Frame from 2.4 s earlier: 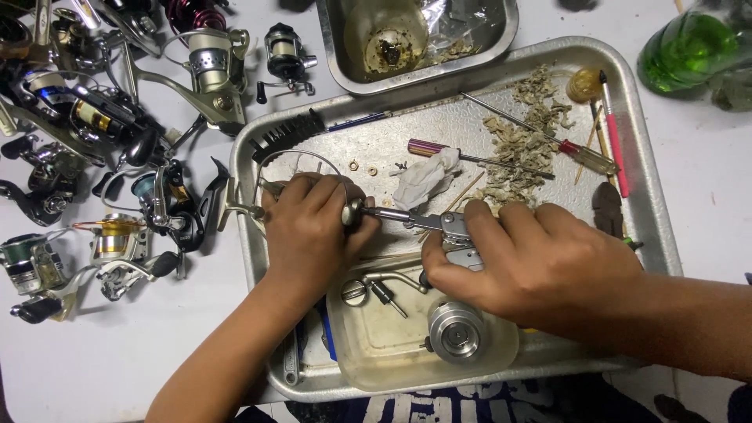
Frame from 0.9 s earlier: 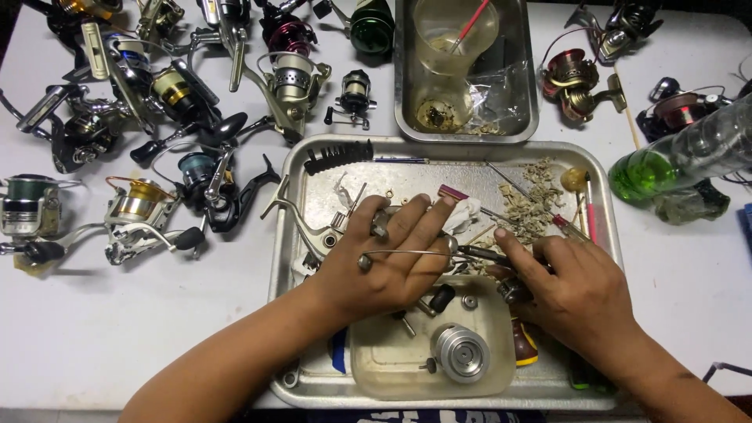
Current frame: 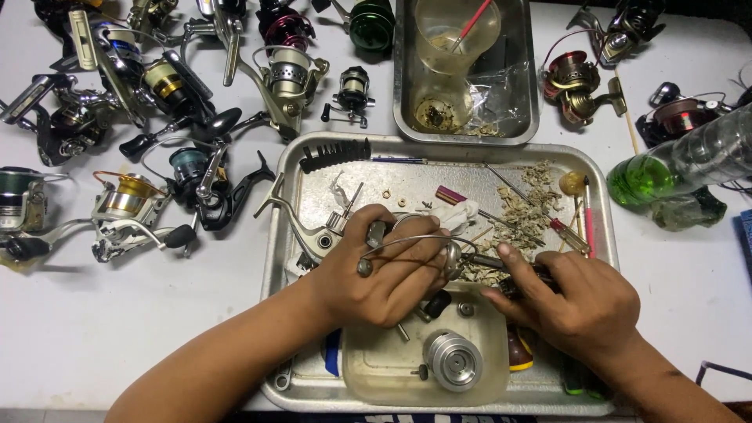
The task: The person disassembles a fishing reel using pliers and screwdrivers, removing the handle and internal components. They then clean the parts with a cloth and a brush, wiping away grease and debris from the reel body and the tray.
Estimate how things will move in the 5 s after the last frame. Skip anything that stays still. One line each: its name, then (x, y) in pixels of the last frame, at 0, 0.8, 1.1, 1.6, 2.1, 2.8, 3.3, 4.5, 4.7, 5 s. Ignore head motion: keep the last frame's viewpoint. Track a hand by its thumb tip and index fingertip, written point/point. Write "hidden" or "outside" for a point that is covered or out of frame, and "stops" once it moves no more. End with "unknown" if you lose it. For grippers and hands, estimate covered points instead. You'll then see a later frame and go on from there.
silver reel rotor with bail wire: (414, 256) (409, 238) (405, 236) (398, 235) (397, 233) (401, 226) (401, 216) (410, 236) (421, 242) (423, 244)
silver folding multi-tool pliers: (517, 277) (536, 306) (538, 311) (516, 310) (513, 308) (533, 303) (566, 285) hidden hidden hidden
metal screwdriver bit: (482, 260) (472, 251) (463, 262) (453, 258) (451, 255) (458, 246) (451, 230) hidden hidden hidden
left hand: (452, 264)/(432, 261) (443, 263)/(434, 232) (440, 262)/(423, 239) (434, 257)/(412, 241) (431, 254)/(413, 238) (434, 244)/(421, 223) (426, 232)/(416, 211) (435, 263)/(425, 236) (444, 268)/(429, 244) (443, 258)/(431, 252)
right hand: (482, 288)/(503, 251) (512, 343)/(501, 251) (516, 347)/(484, 262) (489, 351)/(478, 261) (480, 348)/(481, 260) (494, 343)/(487, 248) (521, 319)/(531, 239) (501, 251)/(484, 241) (467, 264)/(451, 239) (462, 262)/(451, 245)

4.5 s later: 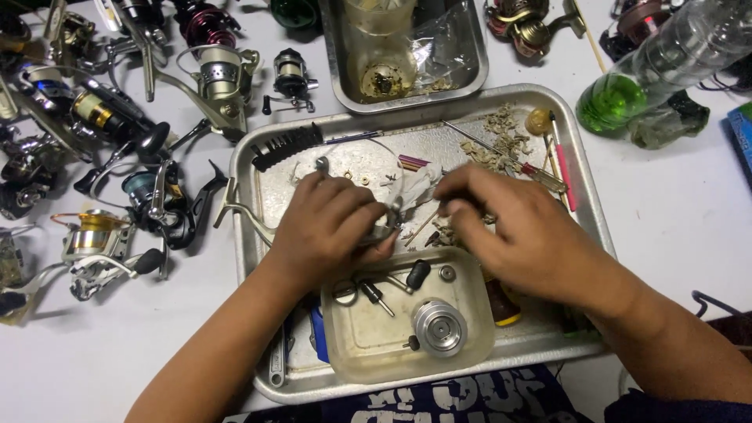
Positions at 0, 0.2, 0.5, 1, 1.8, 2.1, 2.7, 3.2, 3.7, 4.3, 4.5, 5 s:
silver reel rotor with bail wire: (364, 214) (372, 219) (374, 220) (373, 224) (362, 208) (365, 211) (363, 214) (363, 217) (364, 219) (371, 206) (367, 214) (380, 219)
metal screwdriver bit: hidden hidden hidden hidden (404, 208) (399, 213) (400, 216) (403, 220) (408, 224) hidden hidden hidden
left hand: (396, 236)/(379, 210) (402, 239)/(383, 218) (396, 230)/(383, 226) (393, 229)/(388, 231) (387, 223)/(375, 205) (391, 224)/(376, 209) (392, 224)/(375, 213) (402, 231)/(379, 213) (401, 234)/(384, 213) (395, 217)/(385, 213) (391, 218)/(386, 208) (399, 237)/(393, 228)
right hand: (453, 210)/(438, 203) (419, 231)/(401, 209) (415, 230)/(403, 215) (417, 230)/(409, 213) (414, 217)/(413, 198) (408, 221)/(404, 202) (421, 216)/(402, 194) (407, 228)/(413, 213) (410, 235)/(411, 224) (434, 192)/(410, 189) (410, 219)/(404, 213) (421, 196)/(415, 215)

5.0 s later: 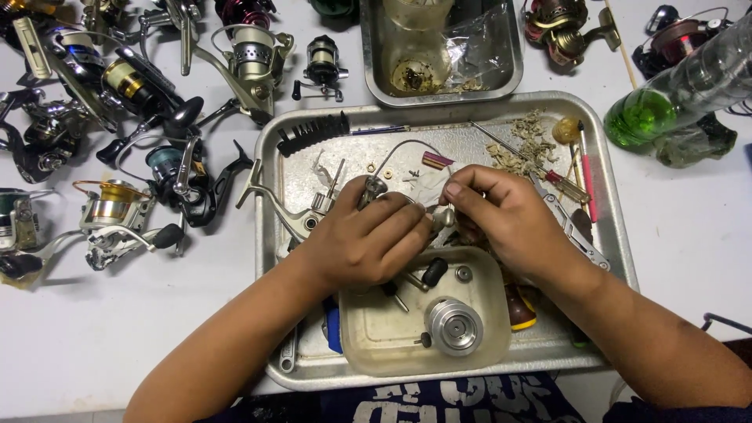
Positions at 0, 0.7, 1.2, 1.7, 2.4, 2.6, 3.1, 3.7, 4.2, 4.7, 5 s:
silver reel rotor with bail wire: (409, 214) (386, 191) (348, 139) (367, 117) (348, 116) (347, 111) (363, 137) (331, 143) (316, 152) (321, 161) (325, 142)
small oval chrome reel cover: hidden (418, 219) (418, 219) (418, 219) (418, 219) (418, 219) (418, 219) (418, 219) (416, 220) (410, 171) (412, 150)
crumpled white tissue: (443, 184) (443, 184) (443, 184) (443, 184) (534, 229) (531, 259) stops
purple-handled screwdriver: (444, 163) (444, 163) (444, 163) (444, 163) (444, 163) (444, 163) (473, 148) (479, 151) stops
red-handled screwdriver: (550, 176) (550, 176) (550, 176) (560, 161) hidden hidden hidden hidden hidden hidden hidden
left hand: (430, 233)/(422, 224) (402, 212)/(399, 189) (347, 150)/(354, 136) (368, 128)/(365, 119) (350, 126)/(354, 112) (348, 124)/(348, 109) (369, 150)/(374, 126) (347, 160)/(348, 133) (331, 167)/(325, 140) (340, 187)/(331, 148) (352, 157)/(344, 122)
right hand: (451, 194)/(442, 214) (537, 168)/(511, 174) (549, 210)/(544, 185) (540, 165)/(535, 147) (533, 210)/(522, 202) (490, 160)/(482, 141) (476, 153)/(484, 145) (446, 158)/(456, 155) (424, 216)/(418, 215) (421, 165)/(410, 163) (426, 142)/(410, 131)

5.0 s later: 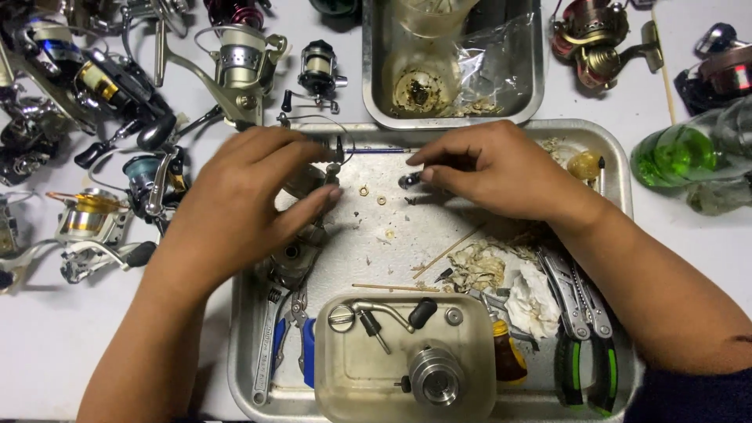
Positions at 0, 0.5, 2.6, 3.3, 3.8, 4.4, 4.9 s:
silver reel rotor with bail wire: (308, 179) hidden hidden hidden (320, 168) stops
small oval chrome reel cover: (410, 180) (425, 152) (399, 106) (407, 171) hidden hidden (392, 267)
stained crumpled wiping tissue: (478, 266) (478, 266) (478, 266) (471, 271) (520, 262) (518, 281) (519, 302)
left hand: (337, 196)/(330, 156) (419, 177)/(440, 135) (396, 114)/(401, 95) (398, 181)/(411, 170) (409, 317)/(413, 324) (397, 291)/(409, 291) (387, 276)/(397, 266)
right hand: (424, 178)/(409, 161) (444, 155)/(444, 134) outside/(581, 18) (468, 283)/(479, 273) (532, 255)/(545, 259) (532, 301)/(535, 309) (540, 309)/(535, 311)

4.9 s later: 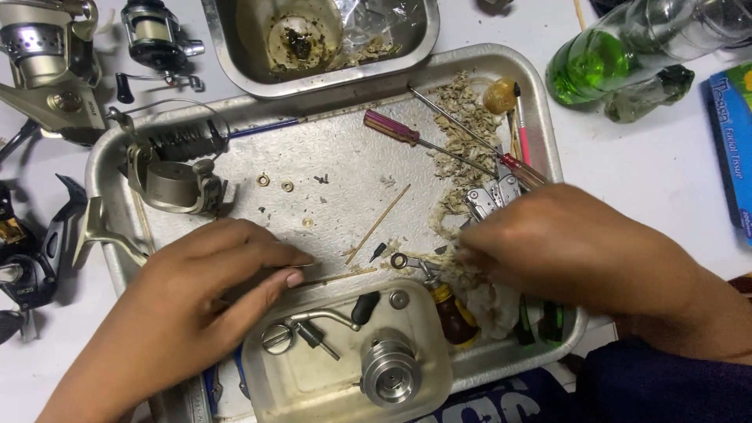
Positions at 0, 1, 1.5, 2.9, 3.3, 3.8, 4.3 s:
small oval chrome reel cover: (305, 267) (275, 215) (277, 214) (273, 211) (273, 208) (272, 206) (248, 189)
left hand: (294, 285)/(306, 268) (267, 235)/(263, 219) (269, 230)/(263, 214) (264, 232)/(267, 212) (265, 217)/(266, 210) (263, 212)/(264, 205) (241, 196)/(241, 190)
right hand: (479, 264)/(474, 266) (570, 204)/(569, 192) (478, 203)/(460, 180) (462, 213)/(464, 225) (461, 213)/(432, 180) (466, 226)/(427, 195) (500, 165)/(474, 161)

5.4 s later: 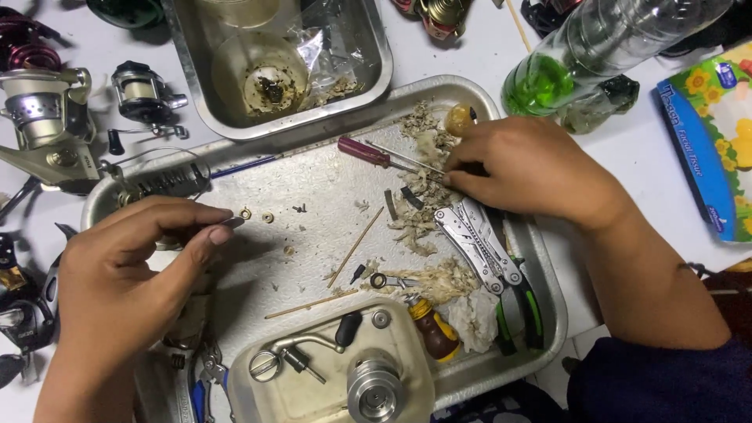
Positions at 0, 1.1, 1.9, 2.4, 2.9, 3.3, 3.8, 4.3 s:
silver folding multi-tool pliers: (477, 241) (477, 241) (477, 241) (477, 241) (477, 241) (474, 237) (564, 231) (535, 210)
small oval chrome reel cover: (233, 222) (222, 210) hidden hidden hidden hidden hidden hidden
red-handled screwdriver: (444, 173) (460, 172) stops
small dark sandpaper strip: hidden hidden (454, 179) (461, 170) (394, 185) (299, 235) (237, 265) (242, 264)
left hand: (223, 227)/(223, 227) (210, 221)/(222, 208) (432, 183)/(435, 191) (455, 185)/(449, 187) (378, 202)/(373, 207) (283, 260)/(279, 266) (220, 285)/(212, 296) (229, 288)/(224, 290)
right hand: (449, 175)/(449, 174) (473, 149)/(461, 148) (474, 168)/(469, 180) (477, 157)/(471, 165) (501, 150)/(496, 147) (464, 267)/(471, 218) (582, 236)/(547, 197) (536, 237)/(540, 178)

